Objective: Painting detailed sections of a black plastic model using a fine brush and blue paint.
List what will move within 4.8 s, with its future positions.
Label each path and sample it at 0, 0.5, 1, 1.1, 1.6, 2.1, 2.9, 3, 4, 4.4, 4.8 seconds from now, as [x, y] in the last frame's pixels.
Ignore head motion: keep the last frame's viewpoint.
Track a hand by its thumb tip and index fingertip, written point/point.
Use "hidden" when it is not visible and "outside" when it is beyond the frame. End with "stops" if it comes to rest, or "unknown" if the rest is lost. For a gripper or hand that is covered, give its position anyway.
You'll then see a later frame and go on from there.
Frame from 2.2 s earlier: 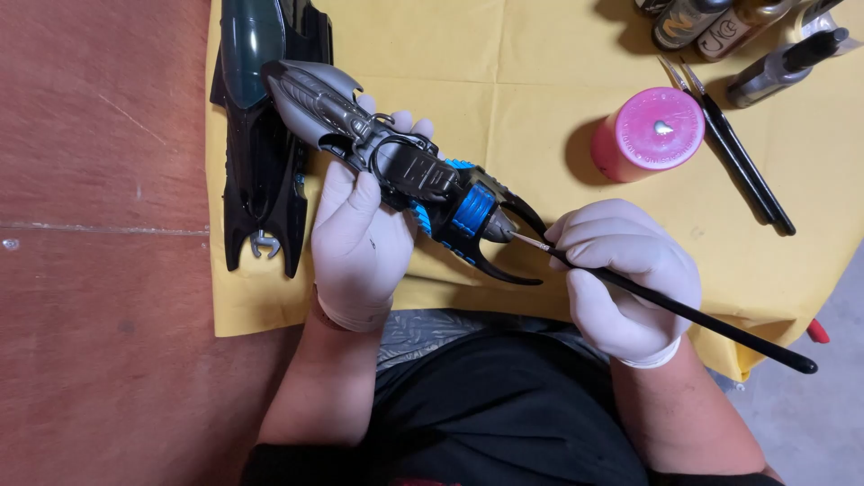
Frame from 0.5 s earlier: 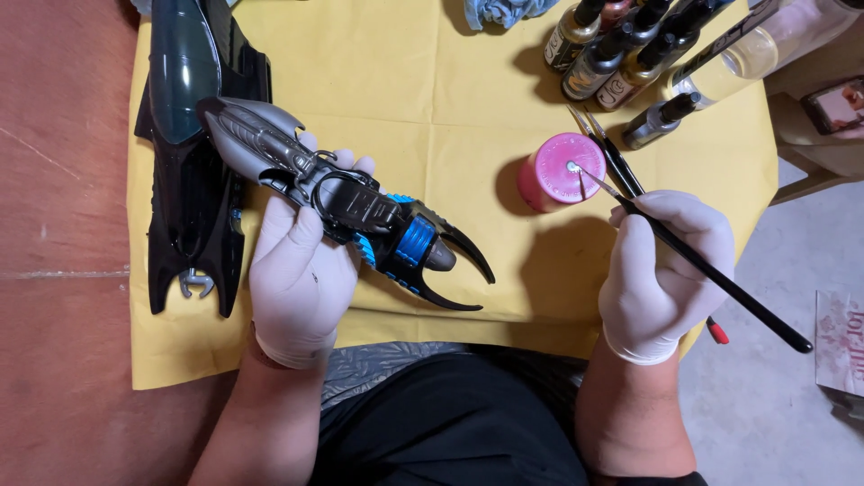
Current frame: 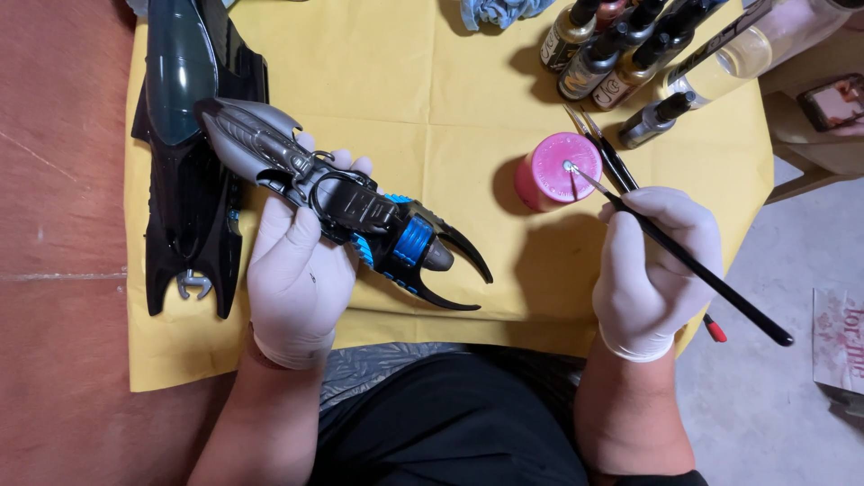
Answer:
long black fine-tipped paintbrush: [680, 254] [683, 255] [703, 259] [719, 258] [607, 325] [559, 343] [551, 330] stops
left hand: [310, 207]/[308, 147] [309, 208]/[305, 147] [310, 208]/[304, 147] [311, 209]/[306, 148] [312, 205]/[316, 148] [314, 203]/[321, 157] [316, 199]/[319, 155] [315, 201]/[321, 158] stops
right hand: [632, 215]/[632, 204] [628, 216]/[630, 205] [644, 217]/[641, 208] [660, 220]/[656, 211] [537, 307]/[553, 295] [496, 298]/[507, 296] [490, 283]/[498, 283] stops

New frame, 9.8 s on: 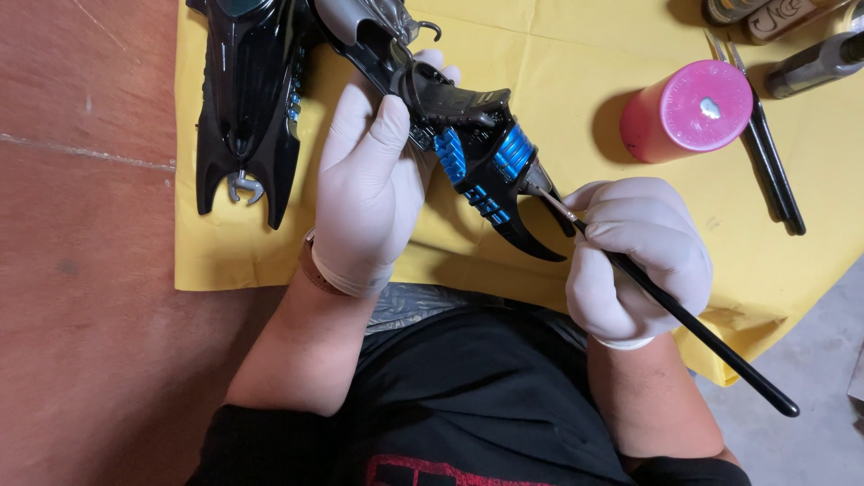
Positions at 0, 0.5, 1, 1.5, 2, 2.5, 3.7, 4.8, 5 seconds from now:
black and silver model with blue details and two prongs: [435, 108] [437, 110] [436, 122] [429, 123] [432, 134] [433, 123] stops
long black fine-tipped paintbrush: [664, 298] [748, 286] outside outside [806, 264] [765, 226] [707, 308] [686, 316] [682, 316]
left hand: [398, 104]/[408, 52] [397, 105]/[413, 49] [400, 110]/[402, 35] [395, 117]/[392, 34] [392, 122]/[388, 36] [388, 114]/[396, 31] [402, 119]/[404, 42] stops
right hand: [590, 232]/[600, 233] [672, 241]/[699, 240] [822, 206]/[855, 194] [792, 166]/[809, 160] [734, 241]/[740, 231] [708, 215]/[711, 200] [617, 264]/[623, 259] [602, 257]/[604, 261] [598, 260]/[602, 261]

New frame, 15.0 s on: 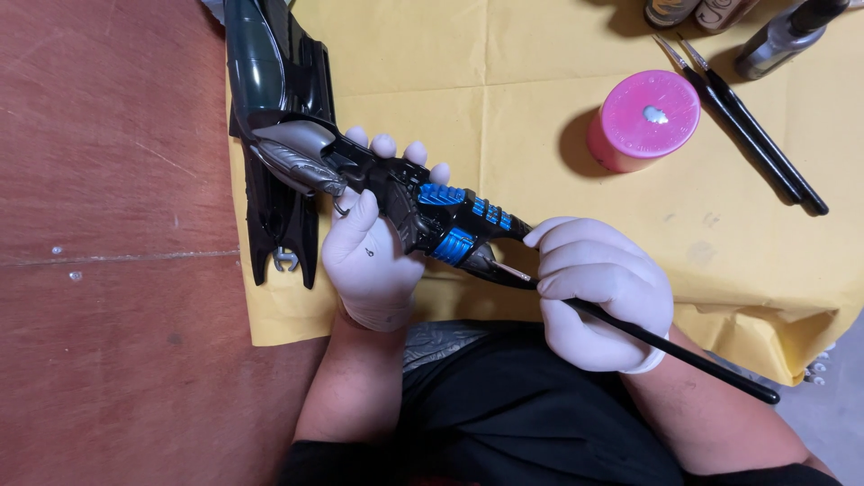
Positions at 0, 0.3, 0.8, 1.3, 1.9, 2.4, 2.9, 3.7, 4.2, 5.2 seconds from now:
black and silver model with blue details and two prongs: [394, 190] [394, 188] [400, 184] [408, 183] [426, 187] [427, 177] stops
long black fine-tipped paintbrush: [633, 329] [639, 329] [675, 301] [712, 298] outside [828, 191] [705, 348] [673, 363] [644, 363] [634, 373]
left hand: [370, 194]/[358, 139] [369, 193]/[357, 137] [368, 184]/[359, 127] [375, 189]/[361, 123] [390, 200]/[376, 138] [396, 192]/[373, 134] [384, 174]/[385, 131] stops
right hand: [546, 287]/[546, 290] [549, 287]/[549, 290] [594, 274]/[620, 275] [642, 279]/[641, 262] [764, 166]/[782, 156] [743, 152]/[751, 135] [605, 303]/[622, 290] [573, 318]/[582, 298] [535, 307]/[552, 291] [530, 287]/[531, 296]

